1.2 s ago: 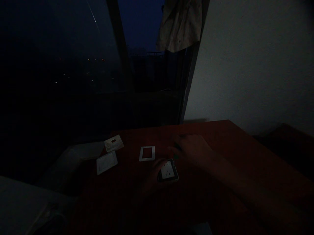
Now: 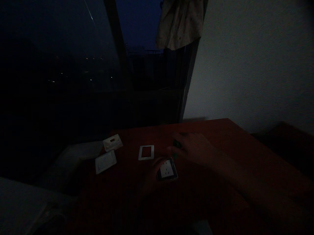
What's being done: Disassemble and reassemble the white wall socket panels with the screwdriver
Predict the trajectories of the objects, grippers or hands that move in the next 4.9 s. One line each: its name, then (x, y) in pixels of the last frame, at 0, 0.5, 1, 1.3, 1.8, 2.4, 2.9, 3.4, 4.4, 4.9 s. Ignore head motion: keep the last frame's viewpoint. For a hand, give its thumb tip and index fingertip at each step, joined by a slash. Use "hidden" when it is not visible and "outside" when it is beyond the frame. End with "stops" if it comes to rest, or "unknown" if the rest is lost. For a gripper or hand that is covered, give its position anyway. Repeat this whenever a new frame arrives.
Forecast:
green-handled screwdriver: (176, 148) (176, 148) (178, 149) (178, 149) (179, 150) (181, 149) (179, 149) (179, 150) (185, 150) (197, 161)
left hand: (172, 181)/(169, 159) (172, 181)/(168, 159) (171, 181)/(168, 160) (171, 182)/(168, 160) (171, 181)/(167, 160) (172, 181)/(169, 159) (171, 180)/(168, 159) (172, 181)/(168, 159) (172, 181)/(168, 159) (173, 168)/(175, 167)
right hand: (172, 147)/(173, 141) (174, 149)/(169, 143) (178, 149)/(175, 140) (175, 148)/(176, 143) (178, 146)/(181, 145) (182, 150)/(177, 139) (182, 153)/(173, 139) (179, 153)/(171, 140) (192, 150)/(185, 145) (206, 158)/(206, 160)

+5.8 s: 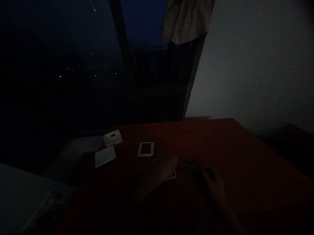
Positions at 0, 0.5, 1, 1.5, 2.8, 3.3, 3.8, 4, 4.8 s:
green-handled screwdriver: (192, 167) (193, 167) (192, 167) (195, 166) (168, 158) (165, 157) (165, 156) (165, 156) (157, 154)
left hand: (172, 163)/(172, 165) (175, 166)/(178, 168) (149, 166)/(153, 164) (122, 171)/(126, 168) unknown
right hand: (202, 168)/(200, 168) (201, 168)/(200, 168) (202, 168)/(201, 169) (208, 166)/(205, 167) (164, 154)/(169, 151) (160, 153)/(167, 148) (161, 150)/(168, 147) (160, 150)/(167, 146) (155, 153)/(152, 146)

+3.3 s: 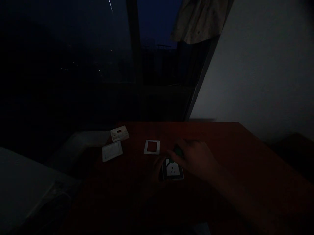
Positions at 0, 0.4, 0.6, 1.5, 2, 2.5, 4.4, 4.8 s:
green-handled screwdriver: (175, 156) (174, 155) (175, 155) (167, 152) (167, 152) (171, 151) stops
right hand: (170, 151)/(176, 147) (170, 148)/(177, 146) (170, 148)/(176, 145) (165, 151)/(162, 144) (166, 155)/(155, 139) (171, 150)/(163, 135) (170, 148)/(172, 141) (170, 148)/(173, 143)

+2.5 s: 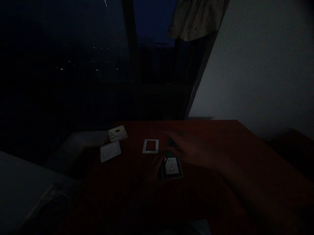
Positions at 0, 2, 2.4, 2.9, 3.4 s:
left hand: (172, 178)/(166, 154) (172, 178)/(166, 154) (171, 178)/(166, 154) (166, 169)/(166, 162) (171, 178)/(166, 155)
right hand: (169, 148)/(162, 133) (169, 147)/(170, 140) (168, 146)/(172, 141) (168, 146)/(165, 137) (168, 143)/(166, 136)

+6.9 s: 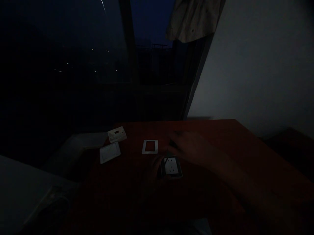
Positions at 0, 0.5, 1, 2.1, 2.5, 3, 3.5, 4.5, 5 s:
green-handled screwdriver: (171, 149) (180, 150) (191, 157) (190, 162) (190, 163) (190, 163) (192, 162) stops
right hand: (169, 148)/(168, 141) (189, 151)/(182, 145) (202, 158)/(200, 156) (200, 163)/(198, 161) (199, 163)/(198, 161) (199, 163)/(198, 162) (201, 163)/(200, 161) (200, 165)/(196, 161) (200, 165)/(195, 162)

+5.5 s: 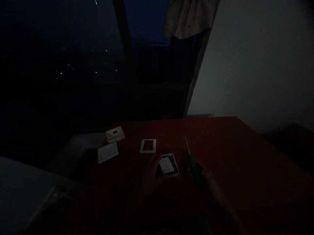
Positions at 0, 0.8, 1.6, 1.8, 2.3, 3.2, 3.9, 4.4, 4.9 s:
green-handled screwdriver: (192, 163) (178, 162) (179, 154) (171, 154) (179, 158) (179, 159) (179, 158) (181, 157) (183, 156)
white socket module with dark rim: (166, 165) (160, 163) (156, 163) (154, 163) (152, 163) (152, 163) (152, 163) hidden hidden
white square cover frame: (148, 146) (148, 146) (148, 146) (148, 146) (148, 146) (161, 146) (160, 142) (165, 155) (165, 159)
white socket back box: (170, 166) (171, 169) (168, 156) (165, 154) (137, 134) (132, 135) stops
left hand: (167, 176)/(163, 159) (161, 175)/(159, 153) (167, 174)/(163, 147) (167, 167)/(168, 145) (140, 142)/(140, 128) (153, 150)/(156, 143) (154, 141)/(156, 139) (155, 154)/(156, 149) (152, 158)/(155, 157)
right hand: (198, 167)/(191, 161) (177, 168)/(175, 163) (178, 161)/(176, 151) (171, 160)/(170, 147) (177, 163)/(177, 156) (177, 163)/(175, 161) (177, 163)/(176, 161) (174, 160)/(174, 164) (176, 160)/(177, 164)

